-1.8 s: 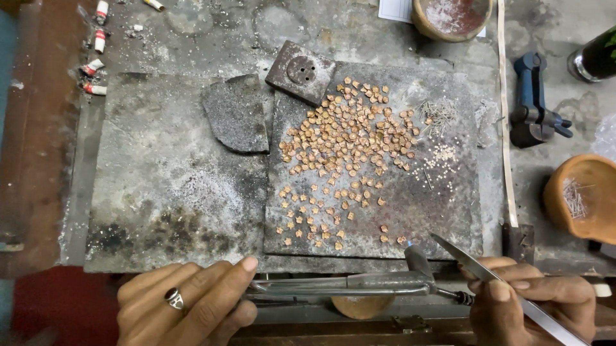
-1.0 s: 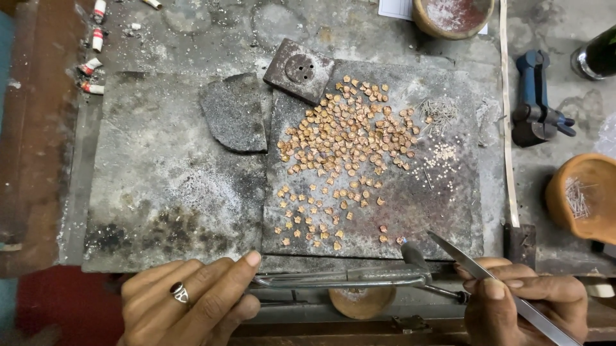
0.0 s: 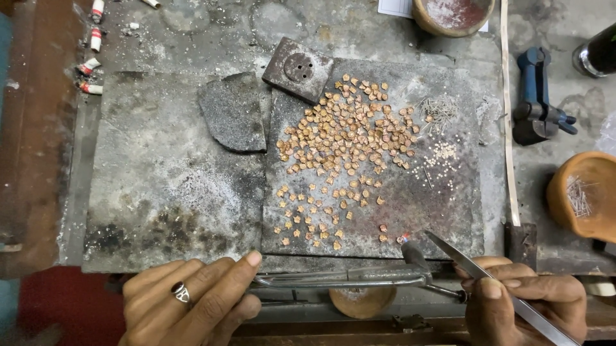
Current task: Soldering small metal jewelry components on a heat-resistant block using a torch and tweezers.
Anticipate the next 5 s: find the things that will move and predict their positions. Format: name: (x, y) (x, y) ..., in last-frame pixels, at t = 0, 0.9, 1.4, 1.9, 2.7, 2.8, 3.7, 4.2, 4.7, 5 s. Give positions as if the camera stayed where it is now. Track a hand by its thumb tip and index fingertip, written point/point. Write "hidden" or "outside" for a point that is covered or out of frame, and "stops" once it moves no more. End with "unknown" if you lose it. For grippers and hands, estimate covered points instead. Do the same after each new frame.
metal soldering torch: (337, 279) (271, 244) (297, 247) (314, 245) (375, 227) (375, 228) (377, 236) (380, 238) stops
long steel tweezers: (502, 292) (524, 302) (539, 265) (538, 281) (537, 258) stops
left hand: (257, 297)/(255, 256) (175, 285)/(165, 244) (199, 288)/(198, 242) (224, 286)/(221, 238) (294, 263)/(291, 221) (295, 264)/(291, 220) (293, 272)/(290, 227) (296, 274)/(295, 229) (297, 276)/(296, 232) (294, 276)/(291, 234)
right hand: (488, 276)/(513, 290) (503, 294)/(526, 299) (486, 234)/(509, 231) (505, 279)/(512, 278) (499, 229)/(521, 235) (499, 229)/(520, 234) (507, 236)/(524, 236) stops

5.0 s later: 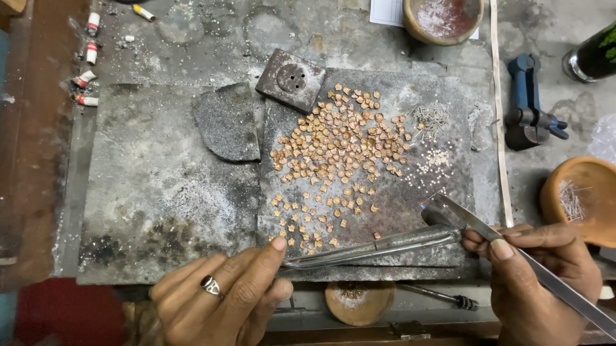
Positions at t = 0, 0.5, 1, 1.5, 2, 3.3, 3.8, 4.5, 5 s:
metal soldering torch: (371, 251) (255, 251) (290, 283) (306, 292) (308, 287) (310, 282) (312, 282) (289, 270) (258, 259)
long steel tweezers: (529, 264) (493, 292) (478, 287) (466, 292) (466, 300) (472, 290) (471, 290) (471, 291) (489, 317)
left hand: (286, 287)/(283, 244) (160, 303)/(156, 254) (201, 311)/(202, 266) (216, 316)/(213, 270) (221, 313)/(218, 267) (225, 306)/(222, 263) (227, 306)/(223, 263) (188, 314)/(188, 259) (154, 304)/(145, 260)
right hand: (496, 239)/(513, 241) (461, 280)/(481, 279) (449, 274)/(468, 277) (459, 294)/(474, 297) (461, 303)/(480, 305) (459, 289)/(470, 286) (456, 286)/(469, 284) (454, 284)/(468, 284) (482, 332)/(493, 309)

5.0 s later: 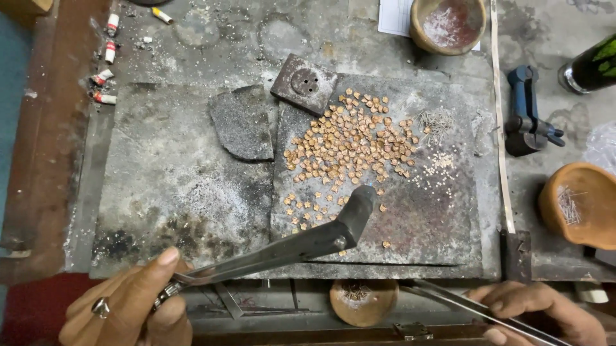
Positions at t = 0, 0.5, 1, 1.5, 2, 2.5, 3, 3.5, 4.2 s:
metal soldering torch: (272, 255) (278, 257) (288, 256) (343, 255) (389, 246) (406, 240) (406, 237) (406, 241) (397, 250)
long steel tweezers: (491, 315) (533, 111) (528, 52) (550, 280) (544, 272) (542, 272) (545, 273) (545, 273) (541, 280)
left hand: (174, 295)/(165, 252) (186, 305)/(175, 255) (199, 304)/(191, 252) (255, 295)/(251, 248) (304, 282)/(299, 240) (330, 277)/(324, 231) (333, 270)/(325, 229) (331, 276)/(325, 232) (323, 284)/(318, 241)
right hand: (484, 330)/(495, 307) (490, 109)/(499, 106) (465, 74)/(483, 69) (530, 259)/(544, 269) (519, 243)/(530, 254) (514, 242)/(525, 251) (514, 243)/(527, 253) (514, 243)/(527, 253) (511, 250)/(522, 257)

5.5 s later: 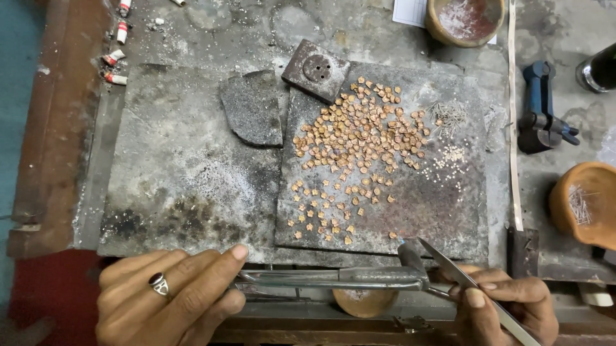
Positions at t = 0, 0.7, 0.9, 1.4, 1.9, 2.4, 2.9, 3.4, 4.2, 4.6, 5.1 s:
metal soldering torch: (332, 279) (335, 270) (335, 270) (335, 270) (336, 268) (337, 267) (276, 219) (248, 197) (263, 210) (265, 220) (269, 206)
long steel tweezers: (486, 299) (487, 293) (487, 291) (486, 290) (485, 292) (485, 291) (485, 290) (499, 307) (518, 263) (502, 257) (553, 171)
left hand: (243, 296)/(243, 250) (250, 287)/(249, 245) (251, 286)/(250, 244) (251, 286)/(249, 245) (252, 285)/(250, 244) (253, 283)/(252, 242) (177, 271)/(160, 222) (149, 262)/(133, 220) (169, 266)/(149, 230) (165, 270)/(148, 230) (178, 262)/(157, 223)
right hand: (473, 292)/(486, 295) (472, 284)/(483, 287) (472, 281)/(483, 286) (470, 280)/(481, 286) (472, 282)/(481, 285) (471, 281)/(481, 286) (469, 279)/(480, 284) (498, 336)/(503, 305) (465, 245)/(473, 226) (469, 252)/(470, 233) (519, 168)/(514, 151)

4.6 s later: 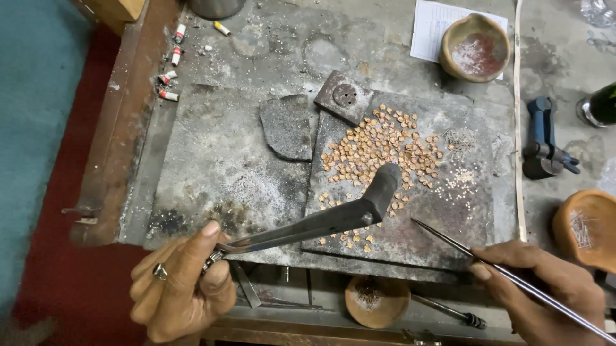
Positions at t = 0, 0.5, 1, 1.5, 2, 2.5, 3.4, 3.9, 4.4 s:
metal soldering torch: (303, 229) (305, 217) (309, 225) (306, 220) (308, 220) (310, 225) (315, 233) stops
long steel tweezers: (505, 275) (549, 200) (533, 219) (522, 220) (513, 191) (506, 227) (506, 292) (508, 297) (500, 298)
left hand: (221, 265)/(208, 231) (230, 259)/(214, 226) (233, 263)/(222, 226) (232, 258)/(221, 223) (237, 257)/(227, 222) (236, 259)/(225, 227) (242, 263)/(232, 229) stops
right hand: (475, 269)/(477, 252) (519, 196)/(515, 182) (495, 212)/(492, 191) (476, 213)/(476, 197) (467, 180)/(467, 165) (483, 230)/(476, 209) (489, 296)/(494, 273) (490, 301)/(495, 280) (492, 310)/(499, 290)

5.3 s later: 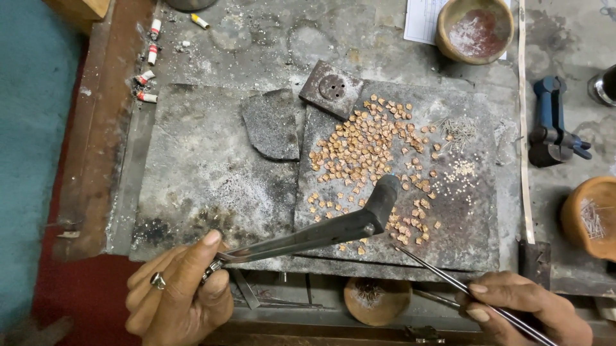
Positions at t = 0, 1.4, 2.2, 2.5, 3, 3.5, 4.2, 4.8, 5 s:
long steel tweezers: (481, 298) (493, 289) (502, 283) (475, 283) (457, 298) (476, 289) (476, 291) (509, 297) (510, 295)
right hand: (467, 307)/(473, 287) (468, 294)/(480, 273) (489, 286)/(498, 268) (453, 284)/(463, 264) (456, 319)/(437, 299) (457, 286)/(459, 268) (458, 301)/(461, 277) (510, 305)/(506, 282) (511, 306)/(508, 281)

